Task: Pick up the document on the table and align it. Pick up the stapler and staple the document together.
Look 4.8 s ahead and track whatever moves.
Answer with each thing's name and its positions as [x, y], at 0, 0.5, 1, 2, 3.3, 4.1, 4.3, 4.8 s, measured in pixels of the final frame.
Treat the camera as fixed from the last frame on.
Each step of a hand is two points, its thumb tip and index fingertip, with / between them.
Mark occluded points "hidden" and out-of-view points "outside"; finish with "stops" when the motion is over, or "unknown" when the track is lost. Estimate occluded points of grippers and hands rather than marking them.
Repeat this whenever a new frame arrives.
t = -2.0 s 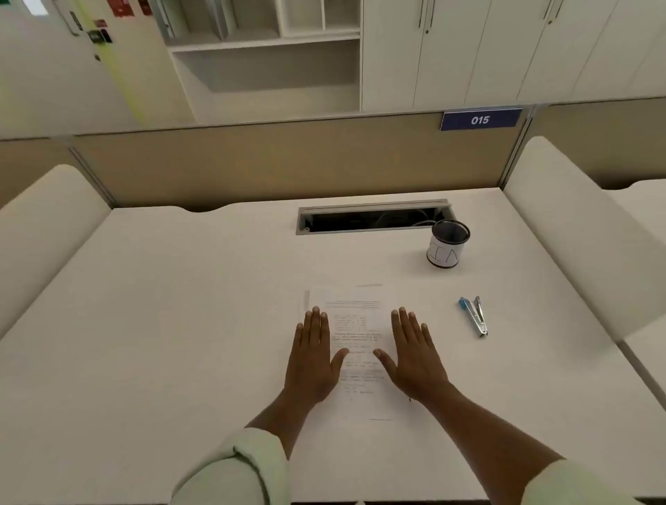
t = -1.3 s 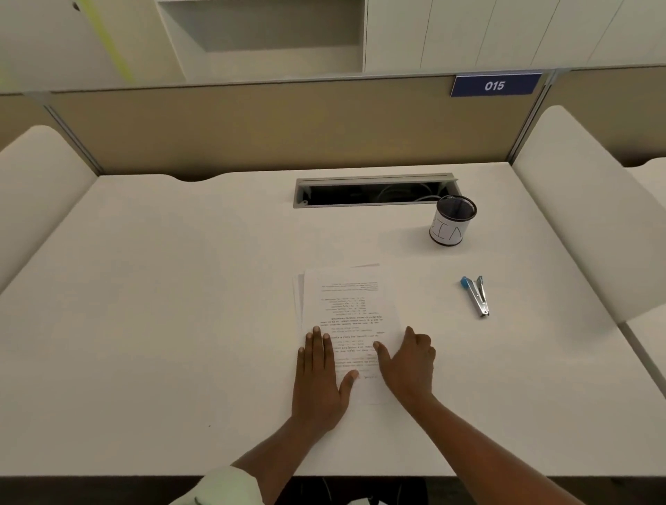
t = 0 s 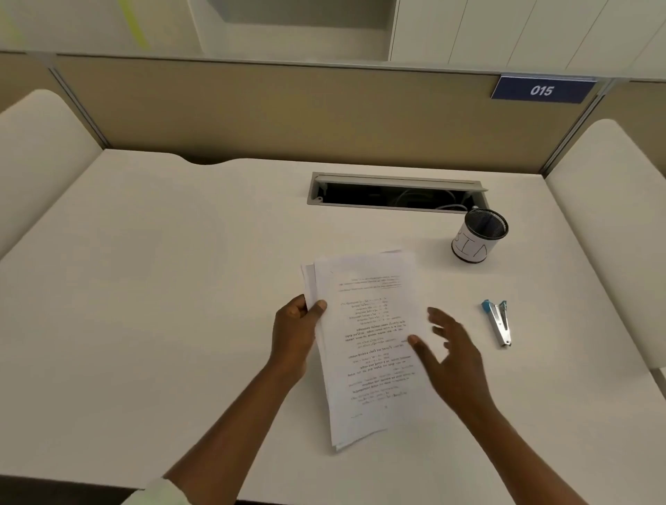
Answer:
printed paper document: [369, 344] [399, 347] [385, 358] [374, 382] [376, 384] [365, 393] [369, 391] [365, 404]
silver and blue stapler: [498, 322] [498, 322] [498, 322] [479, 299] [415, 313] [422, 307] [434, 312] [434, 330]
left hand: [324, 303]/[328, 298] [344, 283]/[339, 274] [355, 282]/[354, 282] [356, 295]/[353, 295] [379, 297]/[376, 298] [388, 309]/[390, 307] [382, 304]/[383, 309] [390, 317]/[391, 320]
right hand: [409, 340]/[430, 312] [398, 328]/[384, 320] [419, 313]/[408, 306] [476, 299]/[474, 287] [405, 317]/[402, 299] [408, 310]/[408, 306] [420, 317]/[420, 308] [422, 336]/[417, 321]

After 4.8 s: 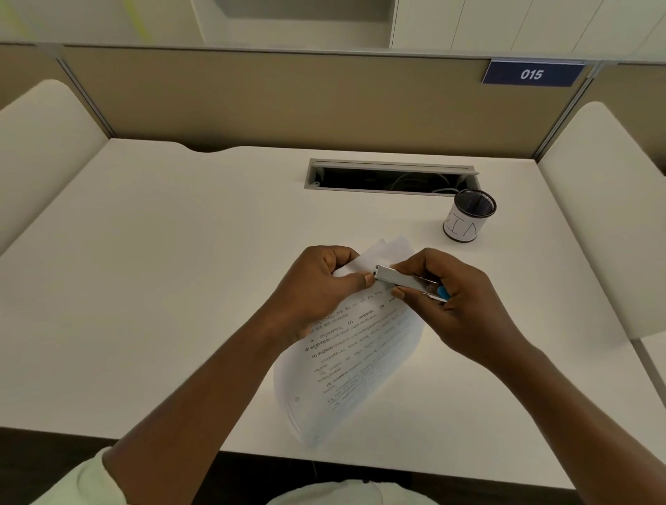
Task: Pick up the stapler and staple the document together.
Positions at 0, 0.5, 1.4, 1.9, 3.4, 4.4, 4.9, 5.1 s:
printed paper document: [347, 349] [362, 370] [359, 377] [347, 379] [358, 365] [385, 361] [371, 363] [374, 365]
silver and blue stapler: [410, 283] [406, 288] [405, 307] [402, 306] [435, 290] [442, 281] [424, 293] [425, 287]
left hand: [371, 274]/[372, 277] [370, 273]/[374, 271] [368, 274]/[366, 287] [370, 277]/[357, 286] [377, 274]/[374, 282] [379, 286]/[382, 282] [382, 285]/[382, 282] [385, 287]/[385, 284]
right hand: [398, 287]/[395, 276] [402, 276]/[392, 280] [389, 307]/[394, 298] [393, 307]/[388, 293] [418, 294]/[417, 276] [425, 285]/[427, 270] [404, 301]/[402, 279] [404, 293]/[400, 275]

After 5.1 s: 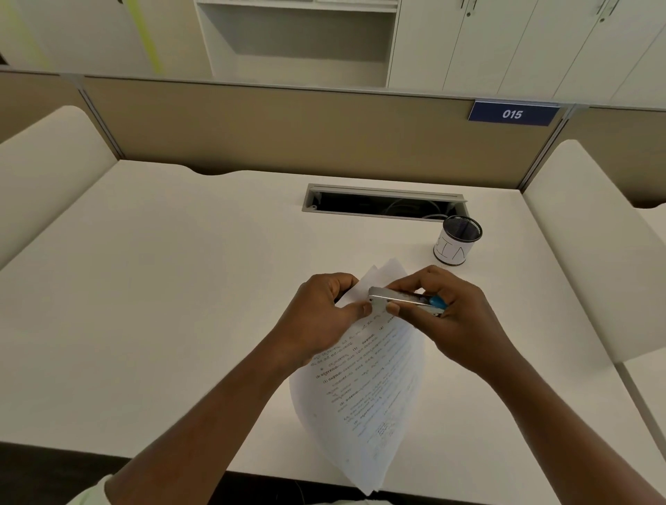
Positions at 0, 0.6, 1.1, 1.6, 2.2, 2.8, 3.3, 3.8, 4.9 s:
printed paper document: [361, 377] [363, 386] [356, 378] [360, 358] [361, 276] [388, 327] [375, 321] [389, 329] [404, 323]
silver and blue stapler: [407, 300] [429, 285] [420, 315] [417, 307] [401, 320] [365, 369] [434, 339] [442, 317] [426, 328]
left hand: [373, 302]/[373, 300] [366, 309]/[368, 311] [363, 302]/[360, 306] [356, 288]/[347, 299] [343, 266]/[342, 261] [335, 302]/[342, 310] [332, 327]/[334, 332] [341, 331]/[343, 335] [382, 314]/[392, 319]
right hand: [389, 307]/[387, 291] [423, 268]/[409, 276] [410, 300]/[399, 306] [403, 308]/[396, 300] [387, 326]/[384, 304] [359, 377]/[357, 360] [424, 340]/[424, 328] [442, 314]/[433, 303] [415, 331]/[410, 313]

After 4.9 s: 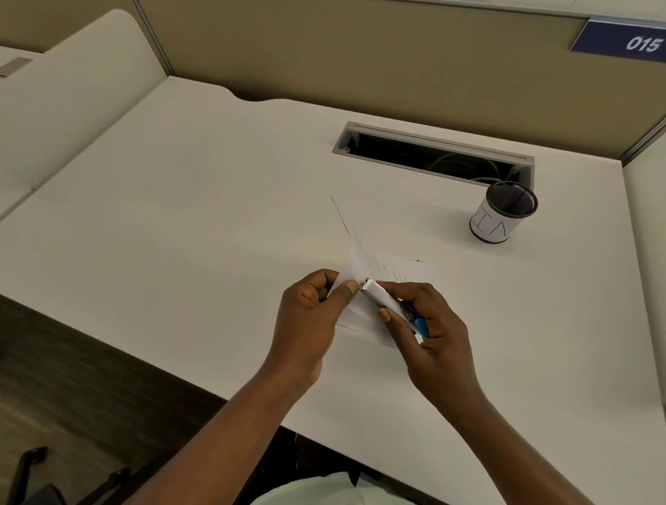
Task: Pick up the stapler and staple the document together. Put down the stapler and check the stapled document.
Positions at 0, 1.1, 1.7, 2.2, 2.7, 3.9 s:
printed paper document: [375, 297] [397, 314] [367, 322] [334, 310] [323, 291] [290, 317]
silver and blue stapler: [394, 308] [499, 299] [504, 301] stops
left hand: [352, 280]/[361, 289] [344, 286]/[352, 286] [339, 275]/[343, 285] [319, 261]/[320, 270] [297, 251]/[303, 255] [286, 253]/[283, 262]
right hand: [384, 308]/[384, 287] [500, 321]/[504, 291] [353, 281]/[354, 273] [326, 272]/[326, 270] [305, 259]/[303, 261] [284, 263]/[290, 260]

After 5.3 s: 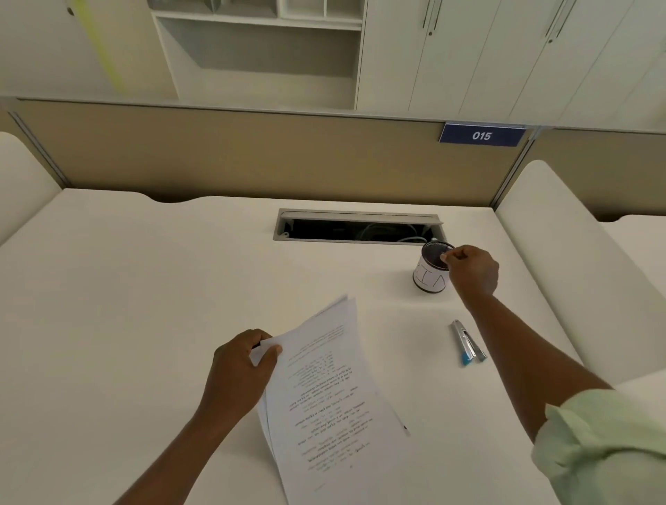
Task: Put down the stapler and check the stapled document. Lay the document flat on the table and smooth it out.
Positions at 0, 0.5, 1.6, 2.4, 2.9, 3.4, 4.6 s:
printed paper document: [328, 406] [346, 395] [341, 311] [341, 301] [340, 310] [338, 310] [345, 303]
left hand: [276, 344]/[272, 354] [293, 327]/[288, 338] [287, 285]/[288, 283] [278, 277]/[284, 281] [276, 282]/[277, 284] [273, 283]/[274, 285] [329, 329]/[333, 323]
right hand: [446, 256]/[447, 258] [458, 251]/[449, 250] [383, 298]/[375, 288] [390, 291]/[384, 286] [395, 298]/[386, 294] [396, 300]/[387, 295] [337, 308]/[338, 295]

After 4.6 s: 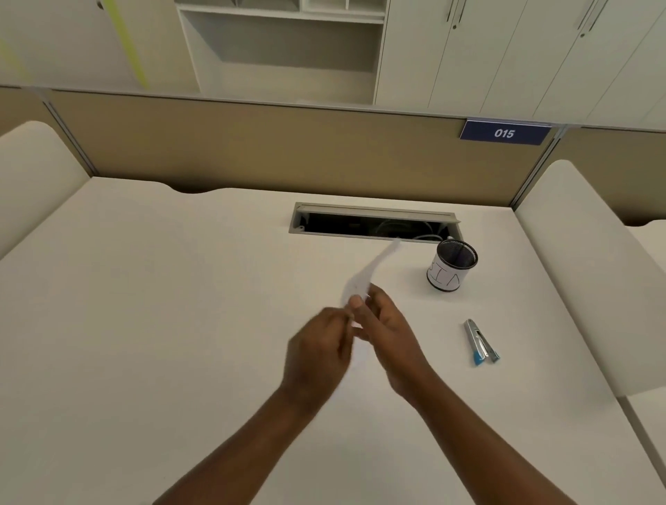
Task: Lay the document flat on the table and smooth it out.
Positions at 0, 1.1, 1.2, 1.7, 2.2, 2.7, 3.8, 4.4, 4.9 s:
printed paper document: [359, 297] [369, 286] [375, 302] [342, 350] [343, 364] [359, 408] [354, 421] [355, 421] [357, 416]
silver and blue stapler: [480, 343] [480, 343] [480, 343] [480, 343] [480, 343] [480, 343] [480, 343] [471, 355] [433, 356]
left hand: [343, 322]/[346, 316] [374, 276]/[363, 273] [345, 274]/[348, 284] [359, 284]/[359, 294] [377, 305]/[381, 309] [389, 327]/[403, 318] [391, 338]/[394, 343] [391, 340]/[394, 345] [399, 342]/[404, 348]
right hand: [351, 301]/[352, 289] [371, 325]/[360, 286] [347, 325]/[349, 282] [378, 280]/[377, 284] [401, 322]/[396, 326] [424, 341]/[420, 334] [459, 351]/[507, 349] [458, 342]/[464, 335] [412, 366]/[416, 350]

